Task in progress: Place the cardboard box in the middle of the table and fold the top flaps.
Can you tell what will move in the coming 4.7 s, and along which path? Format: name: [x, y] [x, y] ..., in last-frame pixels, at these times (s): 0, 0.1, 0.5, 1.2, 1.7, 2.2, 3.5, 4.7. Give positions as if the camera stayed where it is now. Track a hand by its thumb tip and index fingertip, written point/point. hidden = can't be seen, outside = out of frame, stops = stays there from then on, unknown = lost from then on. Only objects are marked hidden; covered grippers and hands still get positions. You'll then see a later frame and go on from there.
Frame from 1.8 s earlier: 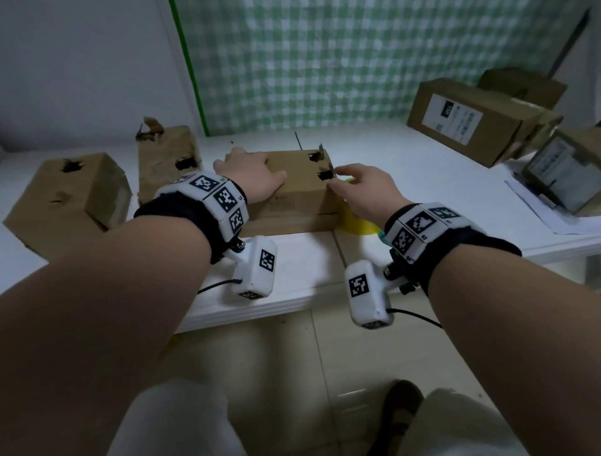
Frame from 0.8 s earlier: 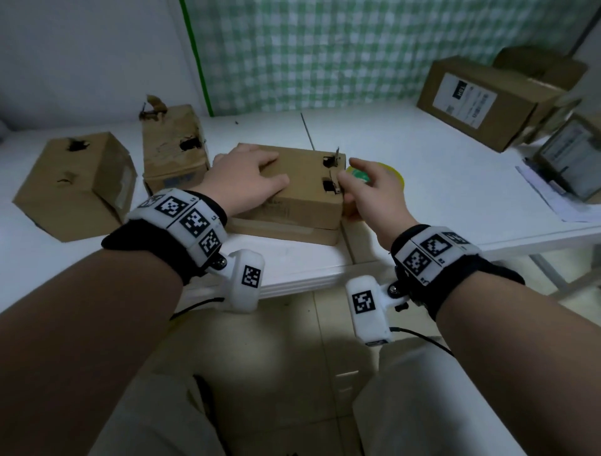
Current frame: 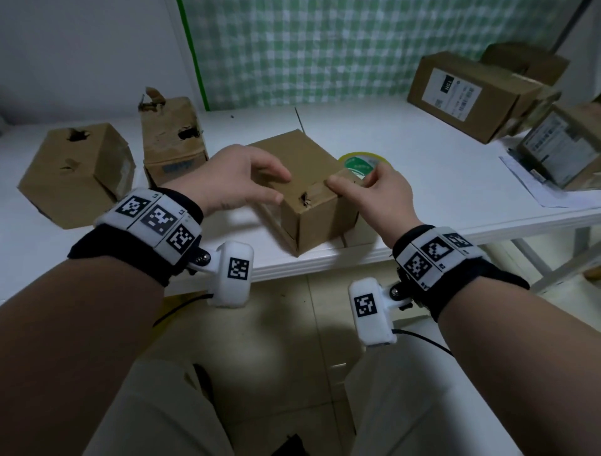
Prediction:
small brown cardboard box: [299, 188] [297, 189] [288, 190] stops
left hand: [284, 200]/[294, 178] [282, 197]/[295, 183] [280, 204]/[291, 206] [279, 207]/[281, 195] [277, 209]/[281, 197] [280, 206]/[284, 194] [297, 193]/[293, 189] [304, 192]/[304, 183]
right hand: [327, 174]/[356, 184] [323, 175]/[359, 193] [280, 195]/[290, 193] [281, 202]/[297, 196] [284, 198]/[295, 196] [291, 189]/[294, 194] [292, 198]/[299, 181] [298, 185]/[298, 178]

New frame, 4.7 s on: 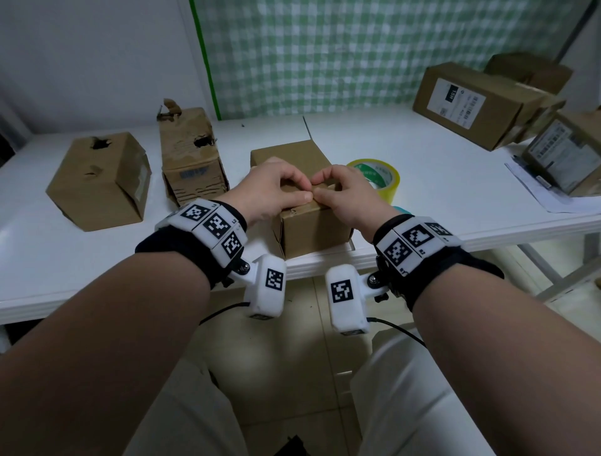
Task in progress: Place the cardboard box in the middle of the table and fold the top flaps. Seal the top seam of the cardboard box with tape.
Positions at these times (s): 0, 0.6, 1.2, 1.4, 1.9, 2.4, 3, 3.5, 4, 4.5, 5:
small brown cardboard box: [300, 196] [301, 197] [301, 195] [302, 196] [302, 195] [301, 195] [299, 194] [299, 195] [301, 191] [305, 189] [313, 207]
yellow tape roll: [374, 180] [374, 180] [374, 180] [374, 180] [374, 180] [374, 180] [374, 180] [374, 180] [370, 183] [369, 171] [395, 132]
left hand: [313, 196]/[313, 188] [317, 202]/[316, 187] [302, 197]/[301, 196] [301, 198]/[302, 193] [302, 198]/[306, 195] [304, 199]/[305, 199] [304, 198]/[304, 198] [295, 192]/[302, 189] [326, 214]/[322, 166] [332, 212]/[325, 166] [366, 99]/[351, 111]
right hand: [307, 190]/[307, 183] [311, 192]/[308, 183] [310, 193]/[310, 183] [311, 192]/[310, 182] [305, 202]/[311, 183] [302, 201]/[310, 182] [303, 198]/[310, 183] [302, 199]/[311, 183] [389, 185]/[384, 172] [370, 180]/[375, 172] [410, 118]/[402, 132]

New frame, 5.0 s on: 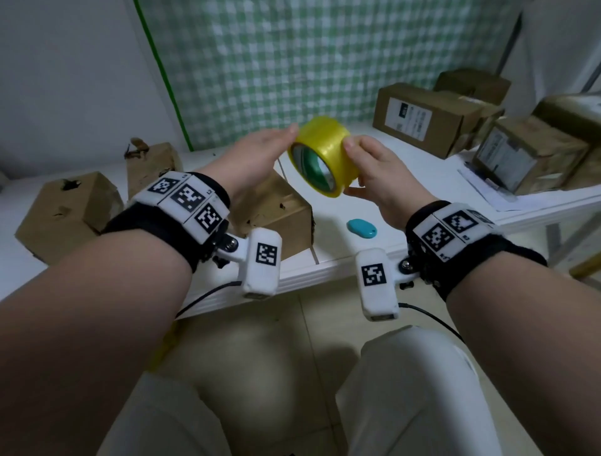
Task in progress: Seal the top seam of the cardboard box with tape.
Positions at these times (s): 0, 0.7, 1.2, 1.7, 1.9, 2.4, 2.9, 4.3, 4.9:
yellow tape roll: [323, 156] [302, 182] [282, 182] [267, 190] [266, 192] [272, 191] [278, 195] [300, 192] [295, 194]
left hand: [302, 128]/[296, 137] [299, 146]/[296, 122] [301, 162]/[288, 138] [306, 196]/[288, 163] [303, 200]/[284, 166] [306, 206]/[289, 165] [312, 211]/[296, 168] [284, 153]/[290, 116] [282, 170]/[292, 156]
right hand: [343, 141]/[338, 154] [308, 141]/[314, 169] [309, 139]/[303, 152] [273, 158]/[294, 176] [278, 159]/[289, 178] [284, 158]/[296, 173] [294, 163]/[297, 175] [294, 170]/[292, 171] [291, 175]/[290, 174]

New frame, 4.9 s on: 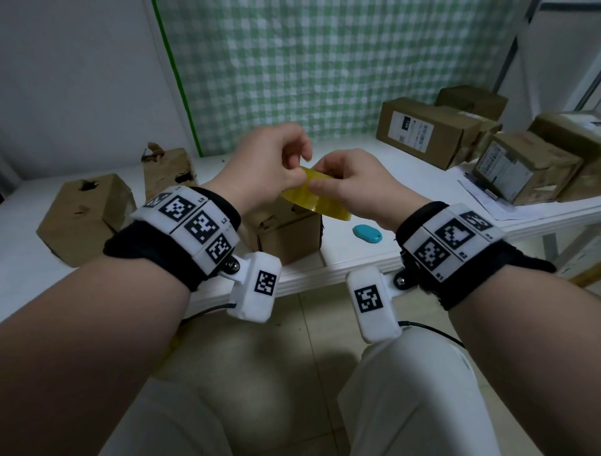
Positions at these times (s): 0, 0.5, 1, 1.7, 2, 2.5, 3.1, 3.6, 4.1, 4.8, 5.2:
small brown cardboard box: [283, 226] [283, 226] [283, 226] [283, 226] [283, 226] [272, 211] [277, 210] [274, 208] stops
yellow tape roll: [317, 195] [324, 190] [326, 194] [321, 207] [335, 238] [332, 225] [331, 248] [329, 255] [325, 259] stops
left hand: [298, 175]/[308, 162] [301, 163]/[304, 167] [286, 165]/[295, 175] [286, 162]/[285, 177] [276, 160]/[276, 173] [271, 186]/[274, 195] [275, 176]/[267, 182] [278, 187]/[269, 188] [252, 184]/[256, 184] [288, 227]/[273, 188] [295, 209]/[285, 190]
right hand: [306, 180]/[305, 179] [310, 171]/[312, 175] [309, 170]/[312, 175] [321, 165]/[324, 192] [306, 193]/[326, 217] [313, 190]/[328, 204] [317, 204]/[331, 226] [315, 210]/[328, 230] [309, 213]/[319, 229] stops

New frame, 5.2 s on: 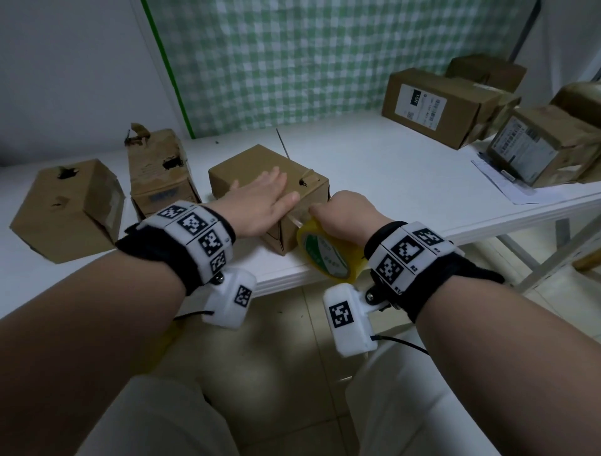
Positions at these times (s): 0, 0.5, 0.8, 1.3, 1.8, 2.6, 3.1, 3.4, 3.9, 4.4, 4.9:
small brown cardboard box: [270, 196] [277, 209] [282, 222] [282, 218] [285, 212] [289, 211] [282, 209] stops
yellow tape roll: [331, 250] [329, 268] [321, 294] [316, 289] [302, 278] [302, 278] [302, 278] [302, 278] [289, 281] [284, 310] [291, 301]
small teal cutter: [382, 228] [382, 228] [382, 228] [382, 228] [368, 225] [349, 222] [293, 214] [290, 215] [291, 215] [288, 209] [294, 196]
left hand: [298, 197]/[285, 175] [298, 214]/[288, 184] [304, 225]/[292, 197] [311, 235]/[297, 193] [303, 236]/[293, 186] [283, 230]/[254, 215] [281, 231]/[270, 270] [297, 252]/[295, 262] [286, 253]/[288, 254] [294, 271]/[298, 273] [288, 266]/[294, 260]
right hand: [315, 204]/[321, 219] [316, 223]/[314, 237] [308, 255]/[310, 265] [309, 248]/[313, 260] [359, 224]/[352, 235] [361, 202]/[348, 202] [295, 208]/[284, 195] [288, 204]/[286, 196] [271, 232]/[268, 203] [268, 226]/[270, 199] [301, 193]/[271, 181]

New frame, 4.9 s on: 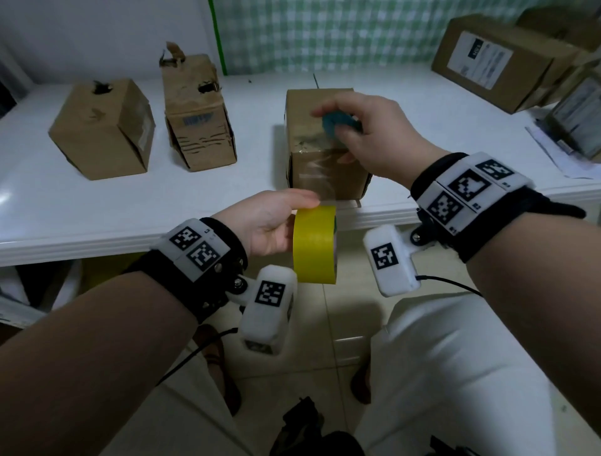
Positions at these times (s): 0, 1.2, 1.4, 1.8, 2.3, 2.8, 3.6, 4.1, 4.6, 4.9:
small brown cardboard box: [324, 144] [324, 144] [324, 144] [324, 144] [324, 144] [338, 155] [339, 152] [345, 151] [353, 146] [349, 145]
yellow tape roll: [315, 244] [307, 242] [306, 242] [303, 240] [302, 242] [297, 243] [272, 240] [284, 205] [284, 191] [281, 192]
small teal cutter: [340, 124] [312, 162] [313, 163] [338, 155] [349, 170] [330, 138] [318, 142] [396, 100] [387, 145] [388, 140]
left hand: [319, 205]/[325, 200] [315, 182]/[320, 190] [314, 183]/[320, 190] [311, 181]/[317, 194] [312, 184]/[316, 192] [307, 185]/[313, 199] [286, 181]/[291, 192] [297, 143]/[310, 149] [322, 136]/[320, 142] [319, 136]/[315, 145]
right hand: [343, 128]/[314, 111] [308, 162]/[313, 154] [309, 161]/[314, 155] [330, 155]/[333, 145] [342, 172]/[347, 169] [307, 137]/[309, 129] [307, 177]/[315, 140] [386, 122]/[360, 122] [356, 148]/[357, 142] [351, 147]/[366, 142]

